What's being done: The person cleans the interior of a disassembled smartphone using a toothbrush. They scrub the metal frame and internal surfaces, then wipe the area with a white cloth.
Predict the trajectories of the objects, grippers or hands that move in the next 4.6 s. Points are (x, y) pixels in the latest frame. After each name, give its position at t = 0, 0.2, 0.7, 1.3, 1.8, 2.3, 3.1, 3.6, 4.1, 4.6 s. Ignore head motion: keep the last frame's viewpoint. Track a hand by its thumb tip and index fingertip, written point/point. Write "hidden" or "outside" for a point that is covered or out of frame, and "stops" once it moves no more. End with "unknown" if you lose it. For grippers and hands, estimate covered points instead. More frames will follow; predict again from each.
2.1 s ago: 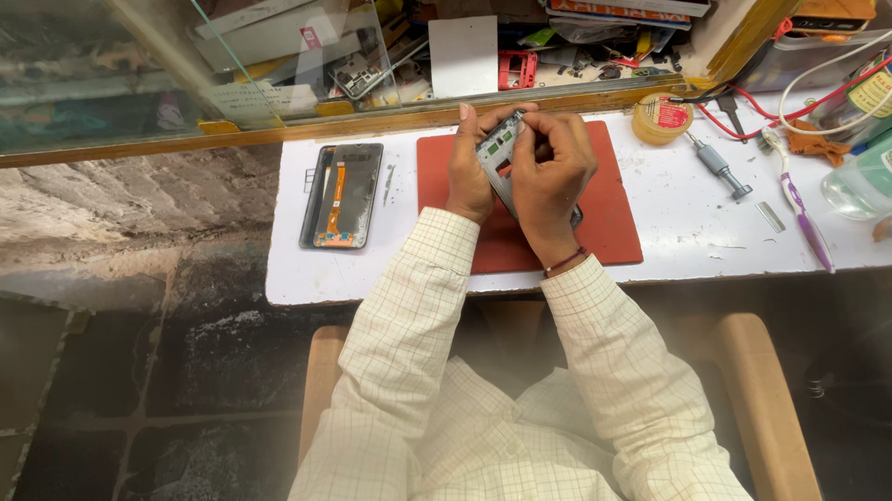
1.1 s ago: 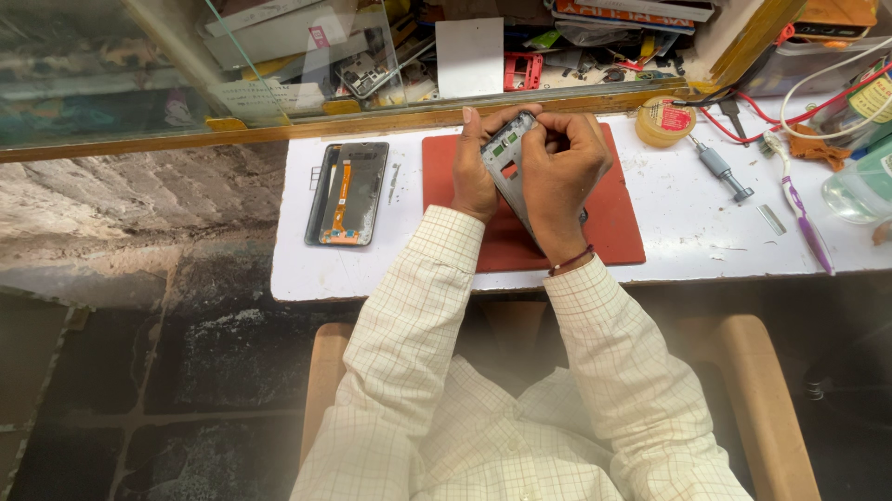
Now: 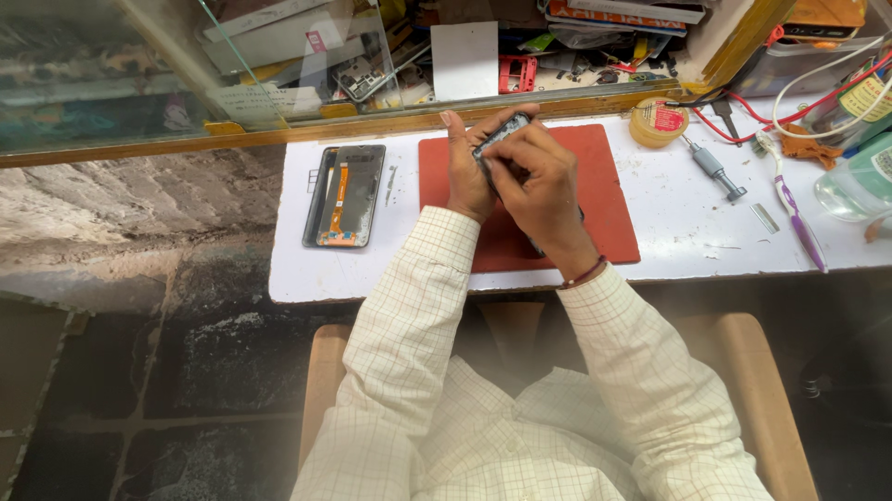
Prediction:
disassembled smartphone frame: (516, 173) (515, 167) (514, 178) (512, 189) (533, 185) stops
left hand: (437, 113)/(532, 109) (440, 113)/(528, 110) (446, 100)/(534, 111) (436, 104)/(524, 114) (488, 109)/(506, 115) (510, 123)/(509, 119) (513, 124)/(504, 129) (524, 124)/(511, 127) (503, 133)/(505, 129) (452, 81)/(450, 108)
right hand: (492, 160)/(489, 152) (507, 141)/(506, 137) (506, 141)/(506, 137) (545, 176)/(546, 173) (555, 175)/(556, 173) (551, 179)/(552, 176) stops

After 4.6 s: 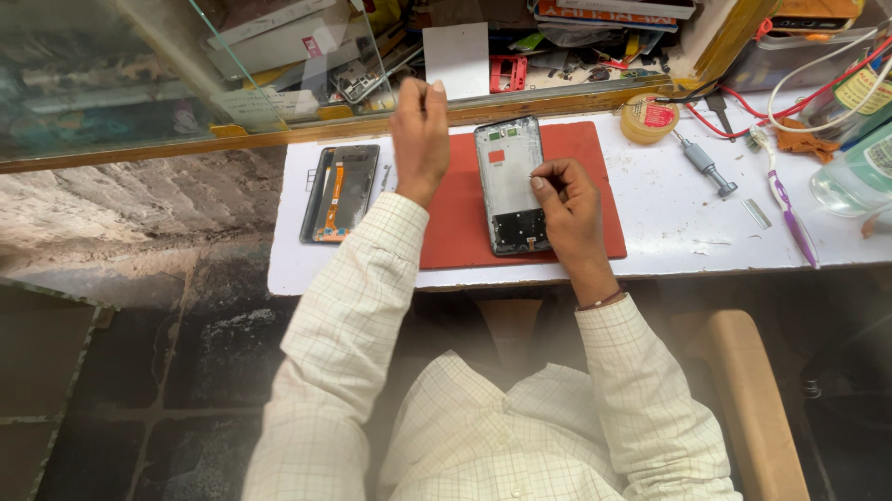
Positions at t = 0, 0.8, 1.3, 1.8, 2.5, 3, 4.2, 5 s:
disassembled smartphone frame: (513, 186) (504, 183) (499, 181) (502, 168) (502, 176) (507, 176) (498, 172) (490, 173)
small flat metal blade: (757, 213) (757, 213) (757, 213) (757, 213) (757, 213) (757, 213) hidden (500, 155)
left hand: (435, 81)/(435, 107) (442, 104)/(516, 108) (447, 103)/(515, 105) (449, 109)/(511, 106) (453, 109)/(514, 106) (439, 104)/(509, 105) (422, 112)/(485, 103) (434, 115)/(497, 109)
right hand: (533, 179)/(535, 178) (549, 169)/(553, 165) (491, 136)/(488, 128) (490, 135)/(486, 132) (518, 119)/(513, 116) (564, 162)/(563, 151) (727, 249)/(733, 232) (503, 161)/(503, 149)

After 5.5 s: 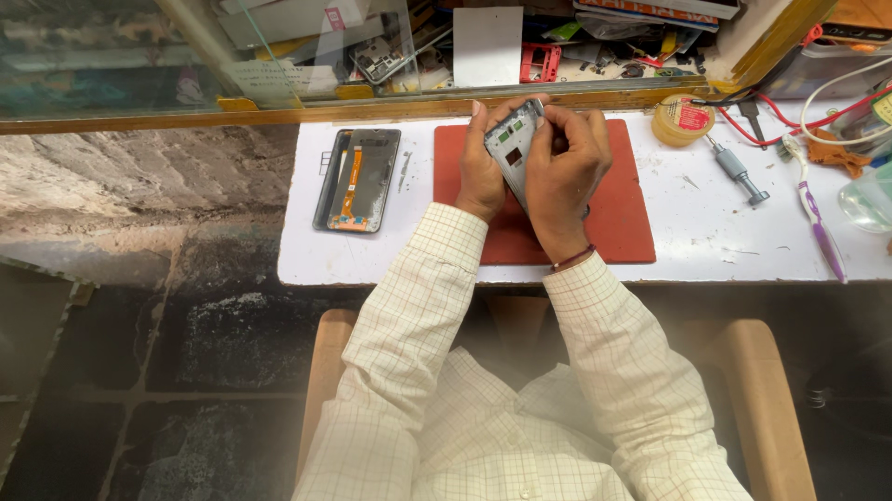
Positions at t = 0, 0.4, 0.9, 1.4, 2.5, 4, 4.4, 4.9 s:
disassembled smartphone frame: (527, 161) (525, 166) (525, 157) (524, 160) (528, 172) (561, 189) stops
small flat metal blade: (541, 113) (537, 111) (523, 122) (510, 132) (549, 109) (540, 179) (508, 182) (536, 173)
left hand: (475, 103)/(539, 99) (474, 104)/(534, 98) (476, 102)/(541, 99) (476, 105)/(537, 98) (471, 111)/(530, 96) (521, 205)/(528, 170) (522, 195)/(528, 186) (522, 205)/(527, 175)
right hand: (542, 123)/(544, 113) (534, 121)/(533, 112) (528, 130)/(530, 124) (531, 125)/(530, 118) (555, 116)/(555, 114) (544, 187)/(545, 177) (513, 187)/(514, 178) (538, 178)/(540, 173)

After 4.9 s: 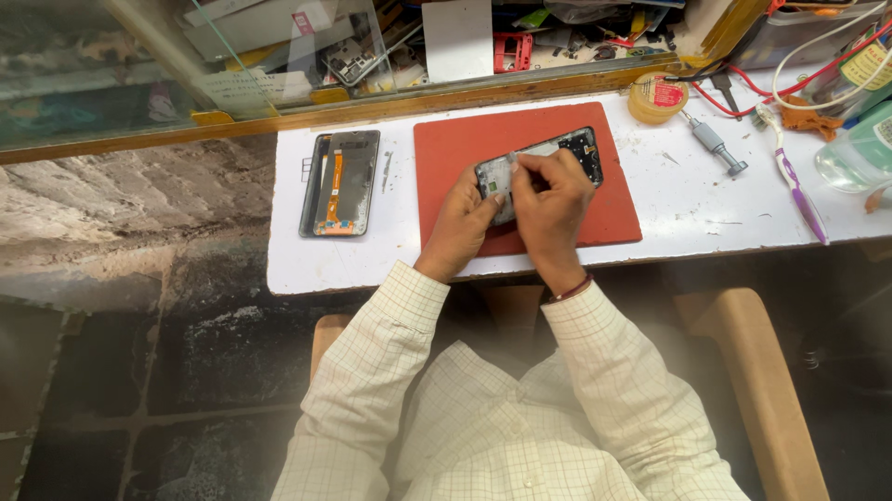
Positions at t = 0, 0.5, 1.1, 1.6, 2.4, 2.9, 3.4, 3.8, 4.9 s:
small flat metal blade: (513, 160) (594, 133) hidden hidden (478, 167) (521, 154) (563, 142) (544, 150) (496, 171)
left hand: (503, 194)/(506, 163) (506, 196)/(510, 165) (504, 192)/(508, 163) (501, 192)/(504, 162) (492, 179)/(502, 173) (503, 192)/(505, 167) stops
right hand: (516, 165)/(517, 160) (594, 136)/(597, 132) (531, 158)/(531, 155) (517, 164)/(517, 163) (487, 178)/(487, 171) (549, 147)/(548, 147) (569, 135)/(568, 134) (501, 168)/(500, 163) (500, 173)/(498, 164)

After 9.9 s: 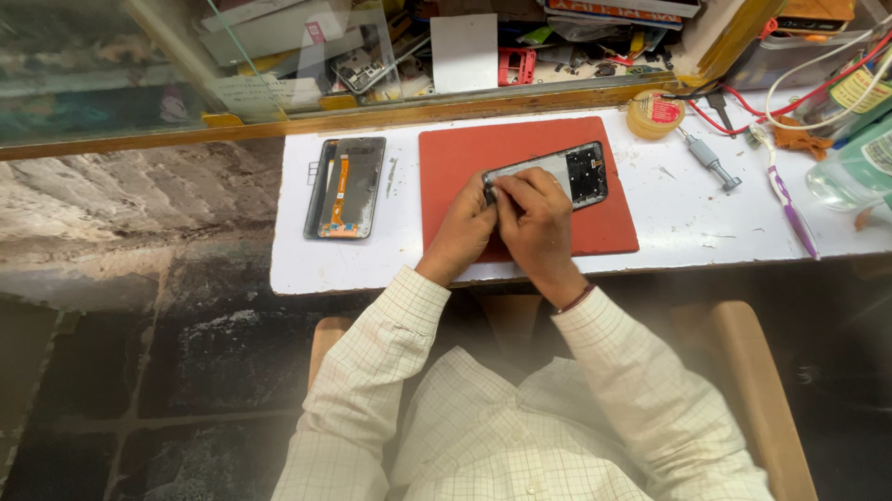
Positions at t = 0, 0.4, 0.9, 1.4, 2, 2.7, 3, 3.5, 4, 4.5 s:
disassembled smartphone frame: (546, 182) (539, 185) (543, 186) (551, 169) (529, 147) (531, 147) (532, 146) (534, 145) (533, 146) (528, 150)
small flat metal blade: (492, 185) (566, 151) (602, 143) hidden hidden hidden hidden hidden hidden hidden
left hand: (499, 193)/(507, 181) (505, 203)/(511, 178) (508, 204)/(512, 187) (521, 170)/(547, 152) (477, 96)/(544, 82) (483, 100)/(542, 86) stops
right hand: (499, 188)/(498, 178) (565, 155)/(570, 153) (603, 145)/(609, 149) (563, 99)/(566, 92) (533, 133)/(539, 125) (501, 125)/(503, 117) (499, 129)/(498, 122) (499, 130)/(499, 122) (499, 128)/(501, 119) (507, 144)/(501, 135)

